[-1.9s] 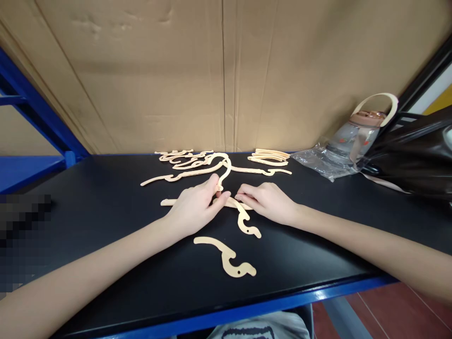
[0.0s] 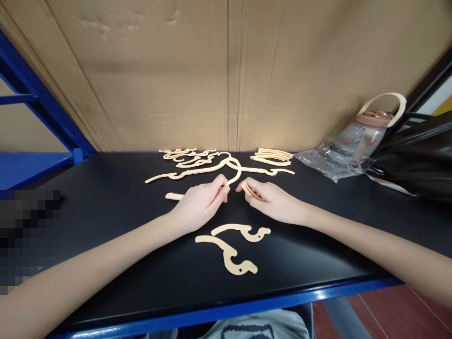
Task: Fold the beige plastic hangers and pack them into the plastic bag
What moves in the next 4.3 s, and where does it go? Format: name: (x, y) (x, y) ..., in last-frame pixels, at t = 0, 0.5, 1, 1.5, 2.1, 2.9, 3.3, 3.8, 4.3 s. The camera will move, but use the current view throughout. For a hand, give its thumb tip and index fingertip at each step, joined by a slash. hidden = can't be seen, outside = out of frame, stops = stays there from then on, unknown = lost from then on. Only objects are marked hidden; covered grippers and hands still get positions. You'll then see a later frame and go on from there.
beige hanger hook with attached arm: (225, 186) (224, 186) (228, 186) (232, 189) (230, 186) (232, 197) stops
straight beige hanger arm: (251, 192) (249, 196) (245, 202) (248, 197) (249, 190) (252, 187) stops
left hand: (229, 186)/(226, 197) (227, 187)/(230, 186) (233, 188)/(235, 189) (236, 192)/(242, 185) (235, 188)/(236, 189) (234, 202)/(238, 200) (234, 204)/(238, 202) (235, 204)/(238, 205) (234, 198)/(236, 200)
right hand: (244, 195)/(240, 196) (241, 198)/(244, 195) (237, 208)/(247, 204) (237, 204)/(240, 201) (240, 195)/(236, 191) (240, 200)/(238, 204) (240, 200)/(237, 204) (239, 201)/(237, 206) (238, 197)/(237, 202)

